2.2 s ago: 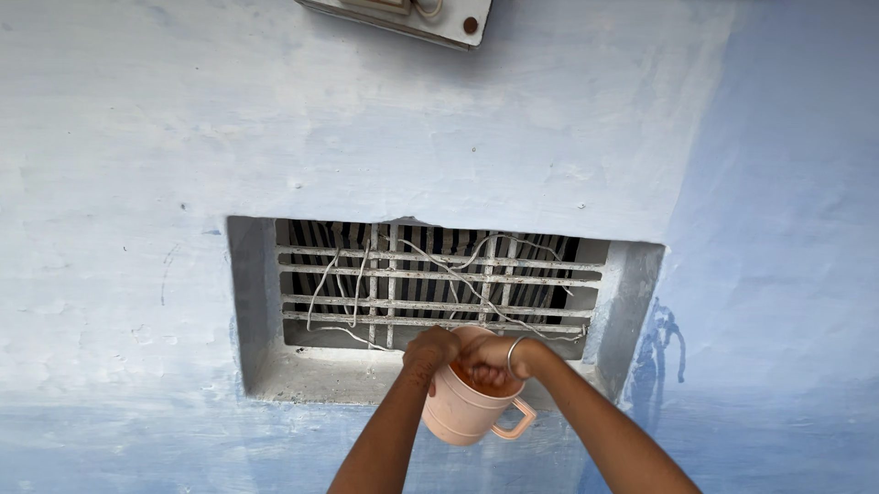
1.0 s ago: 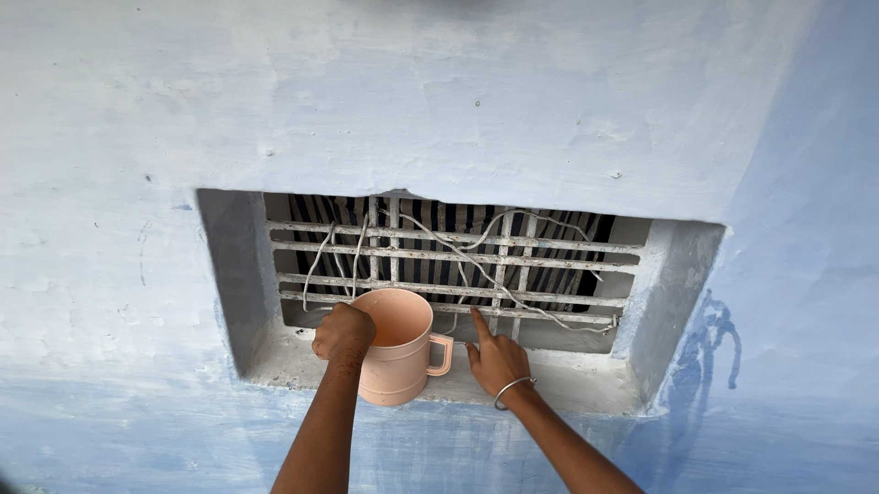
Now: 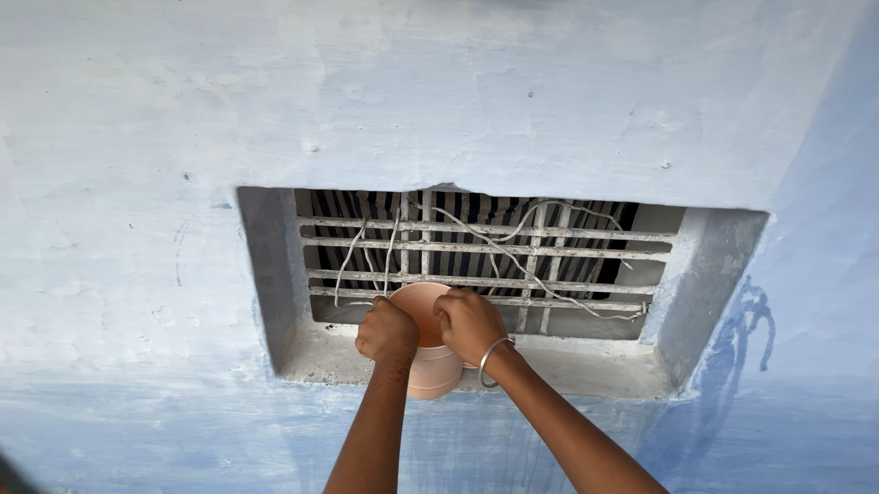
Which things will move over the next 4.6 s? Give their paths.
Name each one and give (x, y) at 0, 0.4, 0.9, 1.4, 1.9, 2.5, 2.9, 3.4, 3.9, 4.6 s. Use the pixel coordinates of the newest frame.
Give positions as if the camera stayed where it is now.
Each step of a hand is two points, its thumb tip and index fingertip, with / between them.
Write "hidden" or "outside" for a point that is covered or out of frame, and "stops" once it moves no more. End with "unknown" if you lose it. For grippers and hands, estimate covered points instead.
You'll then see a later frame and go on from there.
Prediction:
peach plastic mug: (427, 343) (432, 347) (410, 339) (398, 345) (388, 345) (370, 346) (371, 347) (370, 347) (362, 349) (358, 358)
left hand: (397, 318)/(383, 313) (398, 333)/(379, 315) (375, 317)/(367, 313) (361, 321)/(354, 320) (353, 317)/(345, 313) (333, 322)/(325, 319) (334, 323)/(327, 319) (334, 325)/(327, 321) (326, 330)/(315, 317) (314, 348)/(308, 323)
right hand: (451, 318)/(442, 315) (431, 348)/(431, 358) (504, 313)/(498, 291) (490, 335)/(502, 294) (470, 337)/(485, 292) (426, 339)/(430, 288) (447, 335)/(453, 293) (443, 330)/(450, 297) (358, 349)/(361, 352) (396, 283)/(381, 286)

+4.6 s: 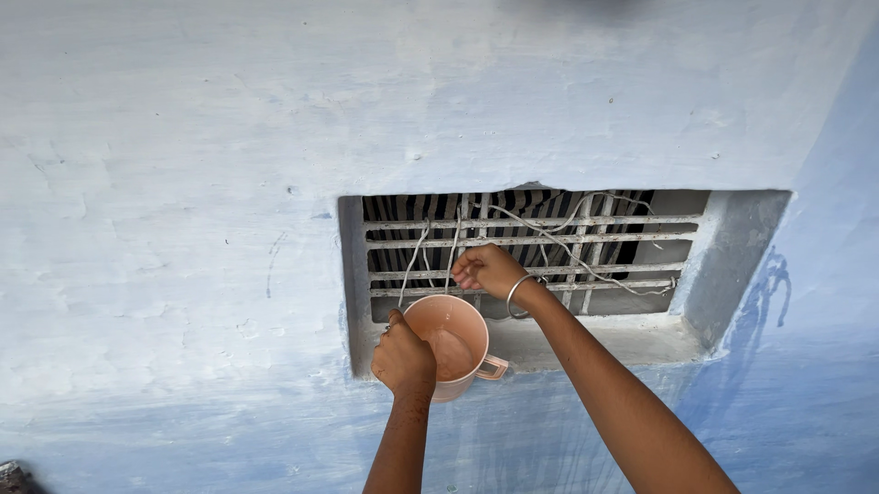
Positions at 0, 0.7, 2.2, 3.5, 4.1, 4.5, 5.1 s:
peach plastic mug: (448, 347) (423, 352) (422, 351) (490, 337) (497, 340) (500, 333) (531, 333)
left hand: (407, 342)/(395, 320) (379, 334)/(377, 324) (380, 329)/(376, 322) (457, 317)/(448, 314) (465, 323)/(452, 312) (468, 311)/(462, 308) (499, 307)/(491, 302)
right hand: (469, 275)/(454, 279) (470, 331)/(464, 282) (492, 326)/(491, 279) (590, 307)/(595, 277) (493, 354)/(497, 360) (549, 288)/(538, 293) (591, 315)/(593, 273)

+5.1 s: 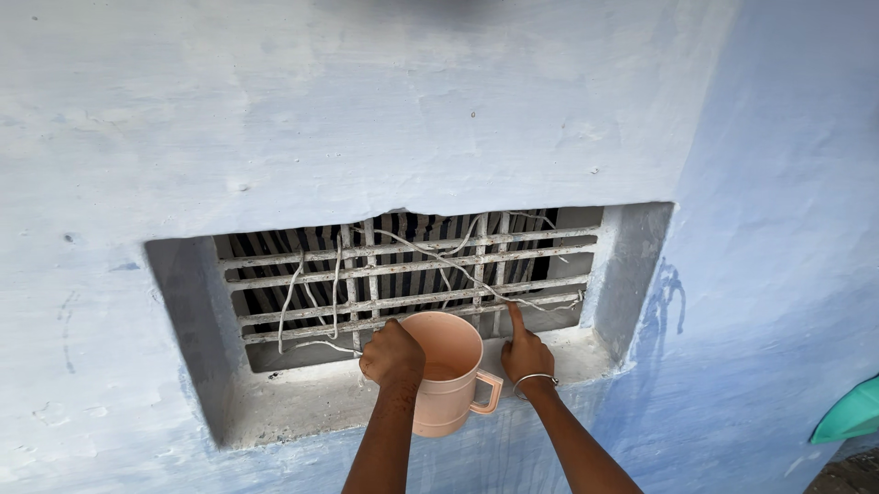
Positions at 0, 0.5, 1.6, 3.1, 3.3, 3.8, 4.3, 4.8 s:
peach plastic mug: (441, 373) (444, 375) (446, 375) (447, 378) (446, 384) (475, 379) (499, 369) (465, 364)
left hand: (404, 346)/(397, 341) (406, 346)/(398, 341) (409, 347)/(401, 343) (409, 354)/(403, 347) (416, 361)/(403, 350) (439, 356)/(432, 345) (460, 338)/(455, 334) (427, 339)/(418, 335)
right hand: (507, 346)/(507, 299) (487, 348)/(497, 301) (487, 349)/(493, 299) (501, 335)/(488, 321) (451, 372)/(440, 377) (466, 367)/(463, 375) (569, 322)/(552, 317) (513, 344)/(523, 297)

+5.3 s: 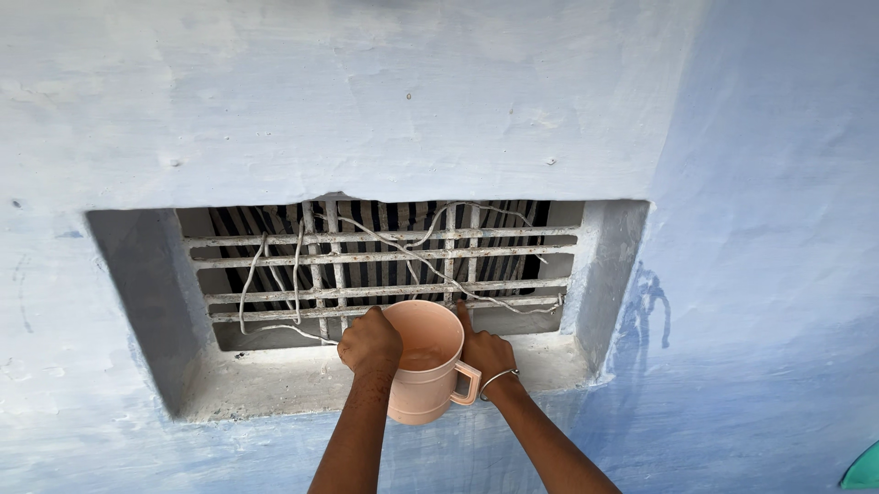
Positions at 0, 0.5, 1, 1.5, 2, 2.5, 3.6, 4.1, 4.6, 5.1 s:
peach plastic mug: (422, 362) (422, 361) (421, 361) (424, 363) (417, 359) (453, 357) (421, 358) stops
left hand: (382, 332)/(376, 325) (381, 334)/(374, 327) (382, 333)/(374, 325) (383, 337)/(374, 330) (379, 336)/(374, 331) (430, 324)/(425, 315) (381, 329)/(375, 322) stops
right hand: (461, 347)/(469, 299) (456, 343)/(463, 291) (447, 333)/(455, 288) (462, 337)/(459, 292) (465, 349)/(458, 300) (451, 371)/(451, 380) (525, 342)/(526, 291) (527, 346)/(526, 289) (533, 338)/(543, 288) (532, 340)/(548, 288)

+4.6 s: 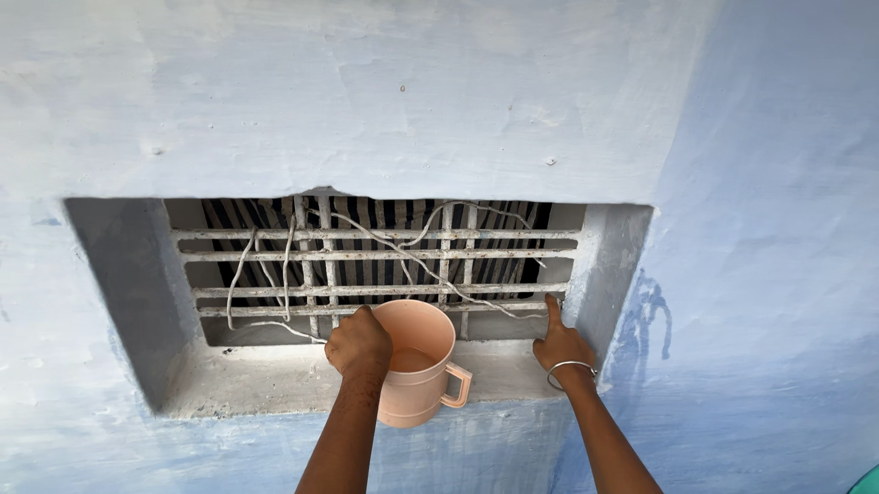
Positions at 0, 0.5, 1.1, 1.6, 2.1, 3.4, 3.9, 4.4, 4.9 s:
peach plastic mug: (412, 362) (414, 360) (412, 360) (416, 366) (412, 365) (295, 366) (244, 365) (251, 367) (251, 367)
tangled white wire: (409, 257) (409, 257) (409, 257) (412, 256) (421, 238) (413, 241) (414, 240) (421, 247) (437, 255)
left hand: (371, 334)/(366, 328) (371, 329)/(366, 325) (372, 334)/(369, 326) (373, 332)/(368, 325) (372, 335)/(366, 330) (249, 340)/(244, 340) (260, 321)/(224, 303) (405, 292)/(383, 277) (461, 333)/(451, 308)
right hand: (533, 345)/(545, 293) (531, 347)/(550, 294) (493, 321)/(511, 298) (509, 317)/(522, 282) (524, 289)/(526, 291) (328, 342)/(333, 329) (293, 309)/(305, 319) (435, 291)/(436, 292) (554, 321)/(563, 316)

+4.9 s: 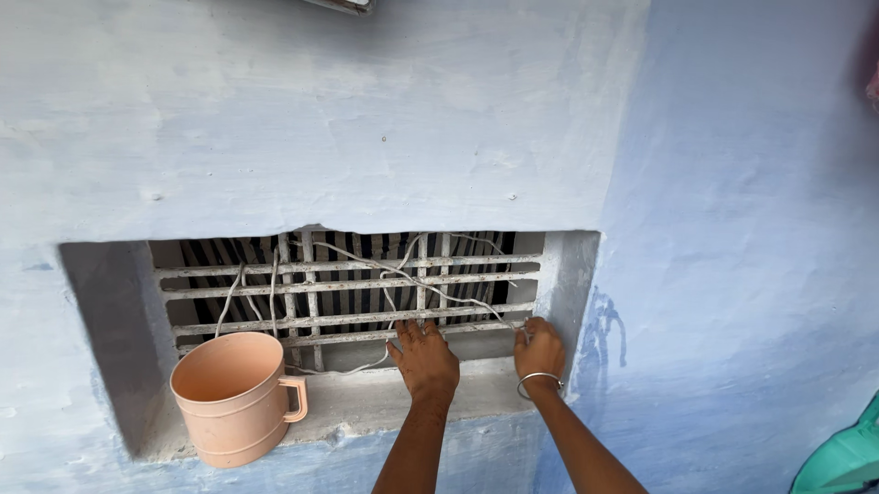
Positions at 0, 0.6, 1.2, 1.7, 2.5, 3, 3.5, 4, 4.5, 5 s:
tangled white wire: (411, 279) (395, 269) (380, 267) (398, 267) (378, 275) (383, 276) (394, 276) stops
left hand: (438, 350)/(426, 328) (403, 317)/(377, 306) (352, 303)/(341, 293) (380, 266)/(378, 259) (374, 276)/(380, 268) (378, 271)/(382, 274) (422, 280)/(396, 260) (487, 272)/(490, 243) (509, 272)/(510, 253) (507, 271)/(506, 263)
right hand: (521, 333)/(528, 328) (421, 291)/(427, 279) (418, 270)/(408, 259) (472, 251)/(474, 233) (458, 235)/(463, 235) (483, 239)/(488, 235) (506, 267)/(522, 287) (512, 250)/(508, 255) (519, 253)/(507, 252) (523, 257)/(510, 250)

